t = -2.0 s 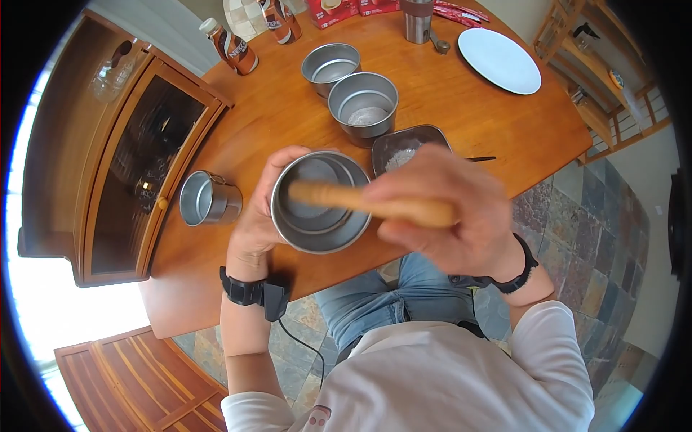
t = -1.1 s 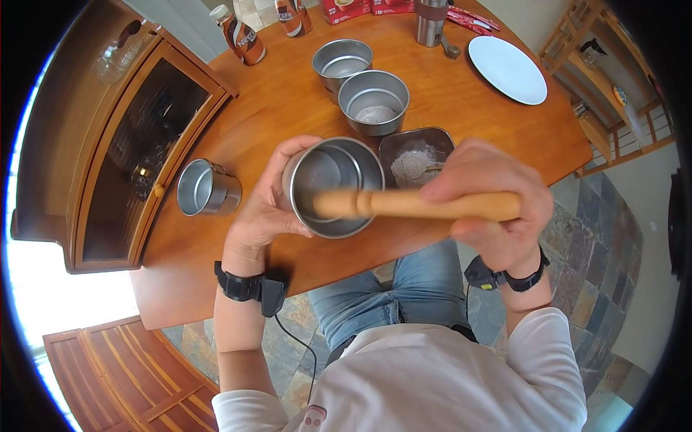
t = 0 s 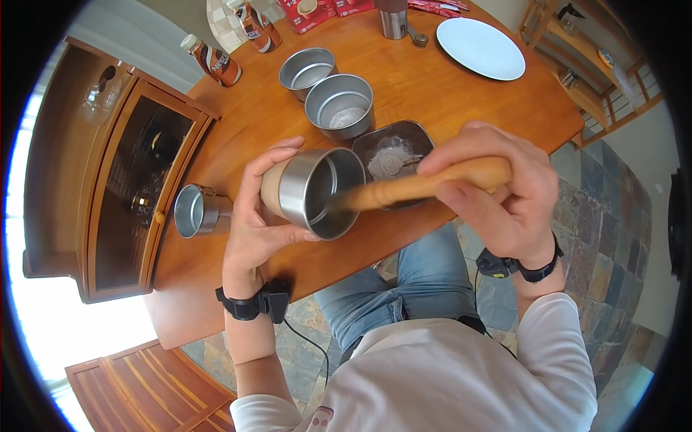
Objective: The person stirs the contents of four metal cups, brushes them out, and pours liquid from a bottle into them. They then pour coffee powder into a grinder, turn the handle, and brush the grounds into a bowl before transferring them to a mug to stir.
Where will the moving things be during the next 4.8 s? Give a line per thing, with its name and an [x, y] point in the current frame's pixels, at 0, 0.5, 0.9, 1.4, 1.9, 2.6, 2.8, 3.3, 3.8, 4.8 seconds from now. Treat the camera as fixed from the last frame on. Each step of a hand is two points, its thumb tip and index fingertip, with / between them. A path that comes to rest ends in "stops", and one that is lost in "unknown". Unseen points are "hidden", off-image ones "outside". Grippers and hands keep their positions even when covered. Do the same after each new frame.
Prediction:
steel cup with beige sleeve: [315, 192] [321, 183] [405, 161] [414, 160] [259, 160] [253, 174] [251, 180] [226, 157] stops
steel cup with brown sleeve: [341, 108] [341, 108] [341, 108] [341, 108] [341, 108] [341, 108] [341, 108] [341, 108] [316, 118] [289, 155]
wooden-handled brush: [411, 188] [419, 187] [505, 160] [502, 156] [523, 71] [478, 57] [473, 55] [412, 38] [412, 38] [486, 56]
left hand: [324, 246]/[289, 148] [341, 241]/[293, 134] [380, 202]/[430, 143] [374, 187]/[463, 136] [232, 183]/[256, 156] [279, 193]/[240, 176] [278, 218]/[240, 196] [299, 201]/[272, 166] [308, 198]/[266, 148] [316, 176]/[234, 140]
right hand: [442, 201]/[438, 160] [447, 196]/[435, 165] [517, 184]/[531, 160] [511, 189]/[524, 168] [549, 91]/[546, 77] [503, 87]/[505, 72] [501, 89]/[508, 71] [381, 120]/[376, 51] [318, 146]/[321, 81] [511, 81]/[508, 65]

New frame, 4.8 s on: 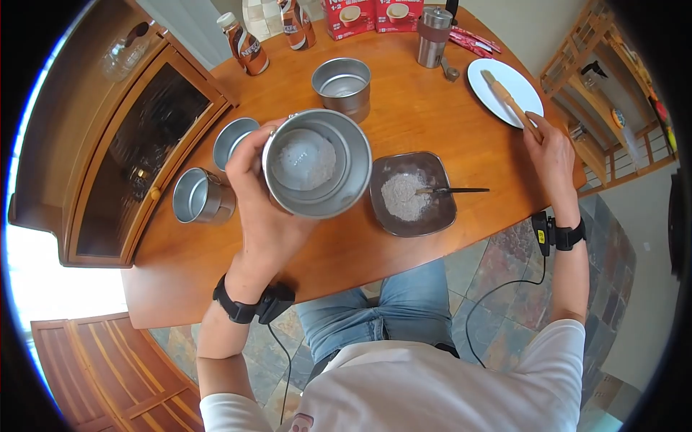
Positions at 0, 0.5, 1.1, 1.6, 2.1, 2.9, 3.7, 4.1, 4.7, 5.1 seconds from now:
steel cup with brown sleeve: [317, 163] [356, 155] [350, 179] [369, 170] [444, 199] [435, 186] [374, 178] [355, 217] [321, 197] [333, 200]
wooden-handled brush: [510, 103] [482, 150] [422, 179] [481, 198] [508, 202] [482, 195] [513, 183] [440, 247] [413, 232] [419, 211]
left hand: [336, 189]/[270, 137] [369, 184]/[324, 112] [365, 201]/[320, 136] [347, 206]/[366, 129] [407, 208]/[458, 183] [408, 210]/[439, 135] [353, 177]/[359, 143] [337, 277]/[345, 168] [340, 240]/[308, 150] [346, 229]/[319, 149]
right hand: [529, 132]/[529, 116] [577, 174]/[563, 143] [444, 193]/[449, 167] [531, 206]/[526, 187] [518, 230]/[536, 211] [486, 239]/[505, 220] [583, 226]/[568, 200] [427, 278]/[432, 246] [415, 253]/[429, 227] [421, 237]/[437, 202]

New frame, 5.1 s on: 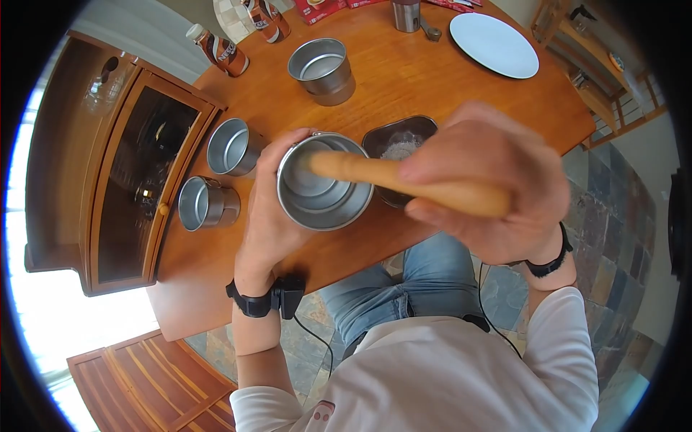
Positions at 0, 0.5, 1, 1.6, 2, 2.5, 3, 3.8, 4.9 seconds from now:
steel cup with brown sleeve: [324, 181] [328, 181] [374, 162] [459, 178] [319, 134] [242, 212] [232, 224] stops
steel cup with tan sleeve: [321, 71] [321, 71] [321, 71] [321, 71] [321, 71] [321, 71] [321, 71] [313, 71] [306, 121]
wooden-handled brush: [395, 177] [383, 180] [471, 180] [510, 177] [523, 153] [499, 132] [530, 63] [496, 52] [502, 56]
left hand: [346, 209]/[300, 133] [340, 194]/[303, 134] [345, 191]/[360, 112] [383, 164]/[465, 118] [338, 175]/[292, 99] [274, 234]/[224, 213] [280, 280]/[254, 265] [349, 85]/[300, 69] [340, 132]/[260, 82]
right hand: [407, 205]/[414, 163] [388, 206]/[391, 177] [481, 201]/[495, 173] [511, 206]/[528, 192] [551, 193]/[566, 174] [547, 175]/[556, 151] [550, 84]/[551, 70] [514, 91]/[510, 67] [491, 129]/[488, 106]

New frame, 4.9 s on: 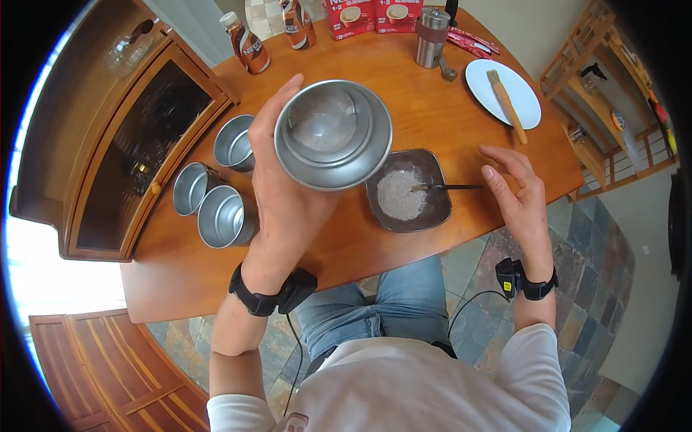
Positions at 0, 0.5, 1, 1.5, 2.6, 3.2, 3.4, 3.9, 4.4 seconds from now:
steel cup with tan sleeve: [332, 135] [364, 163] [363, 156] [366, 163] [366, 194] [362, 180] [363, 178] [363, 172] [387, 177]
small black-handled spoon: [447, 187] [447, 187] [446, 187] [431, 203] [377, 194] [375, 178] [375, 183] [404, 164] [455, 195]
left hand: [355, 151]/[302, 89] [360, 188]/[345, 122] [361, 191]/[350, 116] [367, 200]/[351, 131] [371, 224]/[352, 142] [368, 212]/[341, 134] unknown
right hand: [487, 172]/[488, 151] [476, 182]/[474, 163] [471, 186]/[464, 187] [451, 217]/[446, 203] [394, 219]/[393, 204] [412, 221]/[403, 200] [408, 223]/[402, 206] [436, 205]/[437, 191] [474, 199]/[469, 190]

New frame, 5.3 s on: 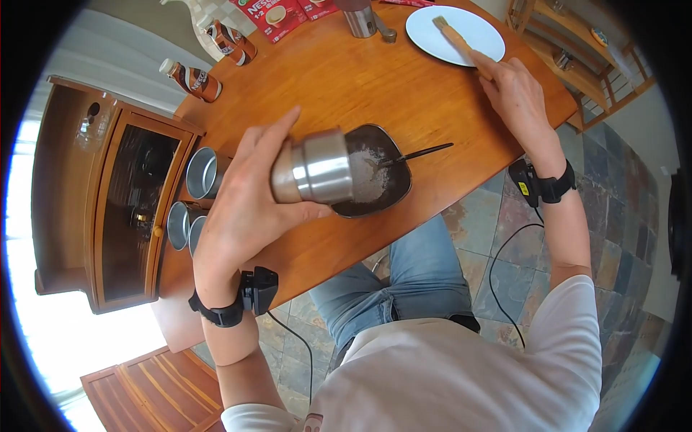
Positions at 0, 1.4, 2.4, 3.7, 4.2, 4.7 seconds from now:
steel cup with tan sleeve: [313, 168] [291, 176] [292, 180] [291, 190] [289, 185] [291, 179]
wooden-handled brush: [463, 45] [328, 206] [302, 199] [312, 201] [320, 180] [330, 187]
left hand: [319, 211]/[303, 125] [309, 203]/[258, 147] [310, 201]/[257, 151] [312, 194]/[254, 153] [304, 190]/[252, 147] [298, 194]/[261, 143]
right hand: [485, 79]/[475, 52] [360, 204]/[339, 177] [335, 220]/[307, 203] [327, 235]/[327, 186] [328, 207]/[316, 166] [337, 210]/[328, 176]

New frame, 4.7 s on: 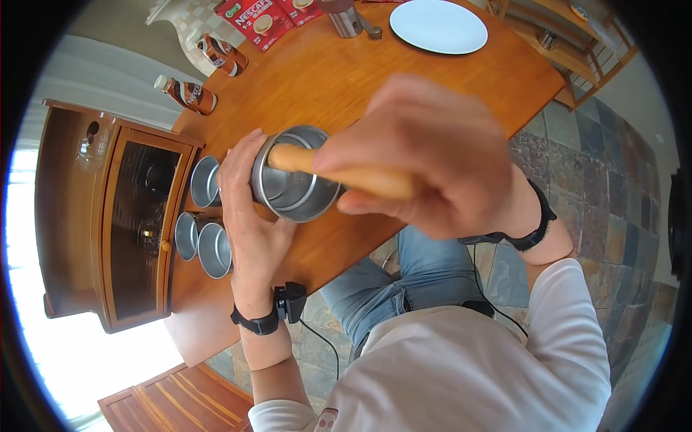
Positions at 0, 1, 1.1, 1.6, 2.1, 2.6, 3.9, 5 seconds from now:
steel cup with tan sleeve: [295, 174] [370, 158] [366, 156] [357, 141] [297, 158] [313, 195] [350, 145] [259, 141]
wooden-handled brush: [335, 168] [458, 131] [457, 129] [445, 131] [463, 134] [387, 170] [438, 135] [450, 30]
left hand: [303, 189]/[264, 140] [319, 179]/[366, 108] [320, 176]/[354, 106] [366, 141]/[324, 99] [296, 202]/[270, 133] [323, 250]/[295, 154] [342, 189]/[330, 99] [254, 166]/[260, 128]
right hand: [343, 189]/[332, 156] [481, 155]/[489, 131] [480, 158]/[490, 133] [457, 177]/[459, 152] [556, 141]/[530, 115] [385, 181]/[384, 158] [471, 135]/[453, 121] [473, 47]/[463, 28]

